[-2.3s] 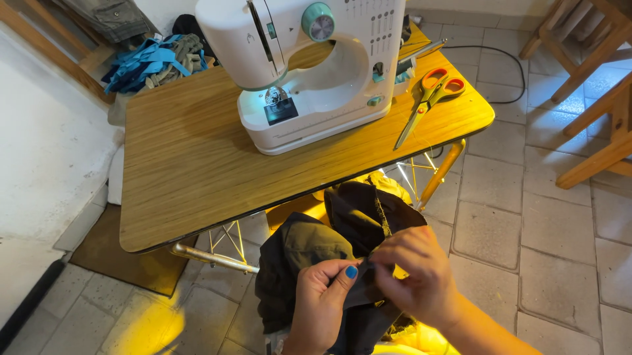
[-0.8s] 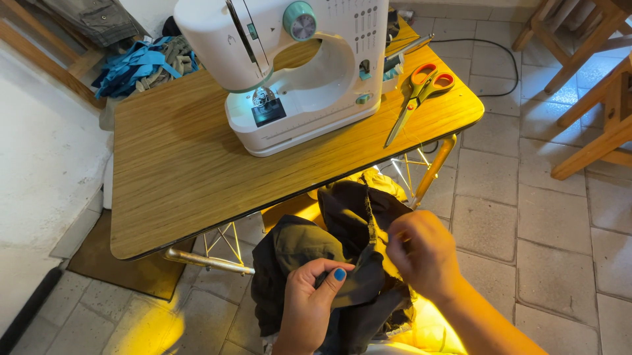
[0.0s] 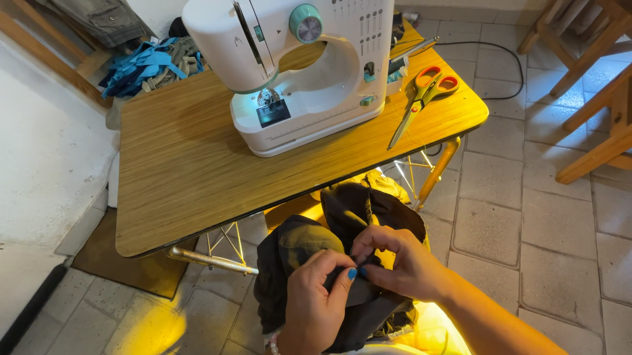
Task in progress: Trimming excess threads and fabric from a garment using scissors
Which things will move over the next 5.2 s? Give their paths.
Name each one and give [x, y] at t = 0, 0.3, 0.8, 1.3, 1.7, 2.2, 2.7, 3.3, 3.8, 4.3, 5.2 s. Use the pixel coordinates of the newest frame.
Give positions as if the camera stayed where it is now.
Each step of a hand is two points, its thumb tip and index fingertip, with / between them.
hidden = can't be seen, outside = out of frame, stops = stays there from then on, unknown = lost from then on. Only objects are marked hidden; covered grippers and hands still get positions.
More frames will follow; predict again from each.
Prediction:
left hand: [349, 269]/[352, 270] [341, 264]/[343, 267] [340, 269]/[334, 280] [342, 270]/[353, 264] [344, 269]/[355, 266] [343, 270]/[356, 261] [342, 268]/[355, 263] [346, 272]/[362, 268] [343, 272]/[359, 262] [322, 257]/[337, 259] [357, 259]/[361, 253]
right hand: [368, 268]/[358, 260] [359, 262]/[347, 257] [379, 237]/[374, 233] [358, 262]/[354, 257] [372, 246]/[377, 245] [361, 262]/[359, 258] [374, 262]/[366, 241] [369, 249]/[379, 255] [381, 246]/[372, 241] [358, 246]/[360, 248] [362, 251]/[360, 253]

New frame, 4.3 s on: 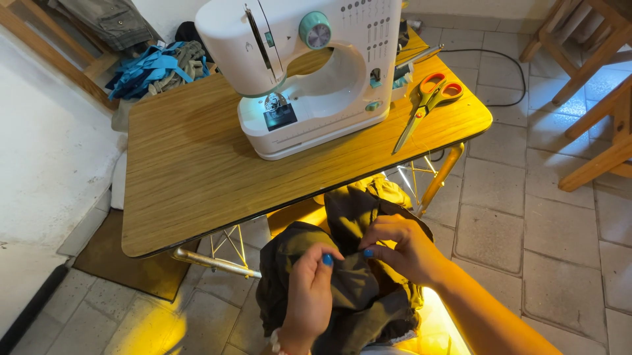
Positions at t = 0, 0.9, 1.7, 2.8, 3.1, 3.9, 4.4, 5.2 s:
dark olive garment: [346, 261] [343, 250] [342, 265] [319, 271] [324, 269] [330, 266] stops
left hand: [326, 259]/[341, 262] [361, 262]/[365, 256] [312, 278]/[315, 278] [315, 301]/[325, 293] [322, 300]/[330, 289] [325, 296]/[333, 283] [326, 292]/[338, 279] [325, 294]/[339, 282]
right hand: [362, 249]/[364, 251] [366, 254]/[364, 256] [390, 236]/[388, 240] [329, 292]/[324, 288] [329, 293]/[327, 285] [337, 289]/[335, 283] [350, 282]/[351, 276] [347, 284]/[340, 275]

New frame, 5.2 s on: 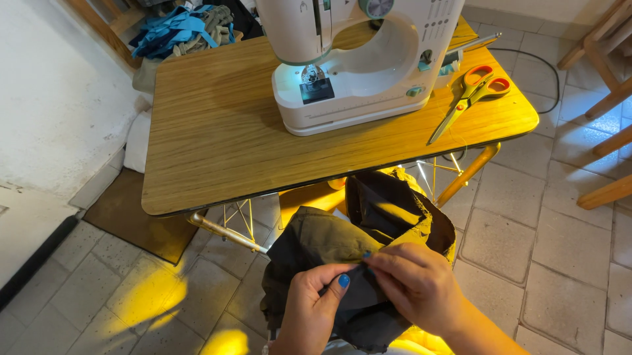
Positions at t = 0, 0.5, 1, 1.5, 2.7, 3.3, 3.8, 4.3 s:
left hand: [348, 276]/[363, 266] [351, 280]/[363, 271] [345, 278]/[360, 265] [342, 279]/[359, 269] [349, 282]/[355, 276] [351, 297]/[356, 290] [353, 299]/[357, 303] [353, 297]/[353, 303]
right hand: [374, 269]/[368, 259] [376, 262]/[375, 259] [370, 276]/[360, 267] [380, 274]/[377, 265] [367, 273]/[360, 272] [382, 287]/[381, 287] [372, 291]/[370, 289] [462, 227]/[456, 235]

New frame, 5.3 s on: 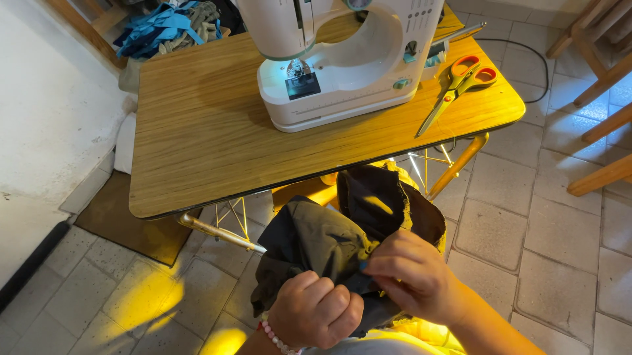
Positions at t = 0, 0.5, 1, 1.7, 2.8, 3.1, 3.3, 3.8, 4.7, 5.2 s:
left hand: [349, 300]/[352, 299] [351, 299]/[353, 302] [346, 300]/[350, 301] [343, 294]/[348, 299] [358, 269]/[360, 264] [349, 261]/[353, 266] [325, 265]/[334, 266] [336, 267]/[348, 263] [350, 270]/[355, 270] [356, 266]/[362, 264]
right hand: [376, 274]/[367, 269] [372, 276]/[374, 281] [377, 267]/[398, 285] [371, 276]/[376, 283] [378, 257]/[394, 257] [380, 252]/[373, 245] [409, 232]/[400, 230] [397, 243]/[381, 232] [387, 251]/[387, 251] [366, 265]/[365, 262]

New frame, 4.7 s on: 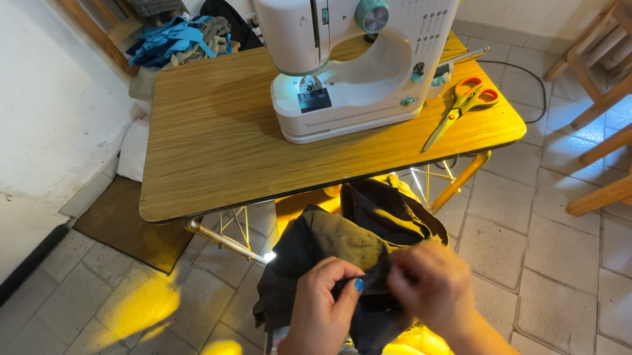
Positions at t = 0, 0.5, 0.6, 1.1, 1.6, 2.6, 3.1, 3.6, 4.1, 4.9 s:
right hand: [393, 263]/[393, 263] [373, 276]/[372, 273] [377, 271]/[377, 272] [375, 277]/[374, 274] [383, 277]/[386, 267] [375, 280]/[371, 272] [419, 247]/[425, 256] [375, 272]/[379, 273] [377, 277]/[375, 266] [376, 270]/[380, 264]

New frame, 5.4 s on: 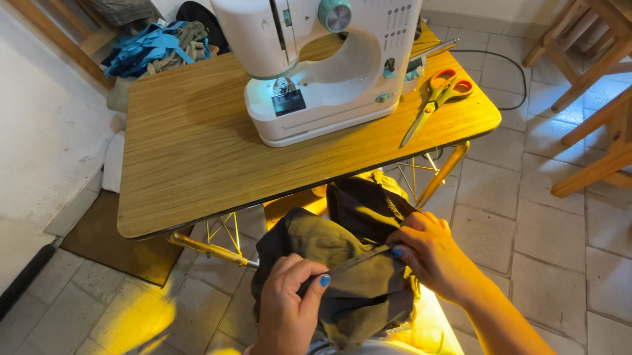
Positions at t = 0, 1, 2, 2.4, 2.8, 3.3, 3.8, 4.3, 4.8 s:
left hand: [326, 276]/[326, 279] [353, 274]/[357, 270] [343, 272]/[351, 268] [335, 266]/[350, 267] [328, 284]/[349, 269] [329, 274]/[330, 272] [367, 250]/[359, 255] [355, 266]/[357, 262] [357, 263]/[368, 258]
right hand: [394, 247]/[387, 246] [360, 268]/[360, 266] [400, 229]/[388, 221] [387, 234]/[372, 236] [372, 254]/[354, 231] [377, 223]/[369, 221] [390, 211]/[385, 215] [391, 241]/[387, 238] [374, 265]/[373, 261]

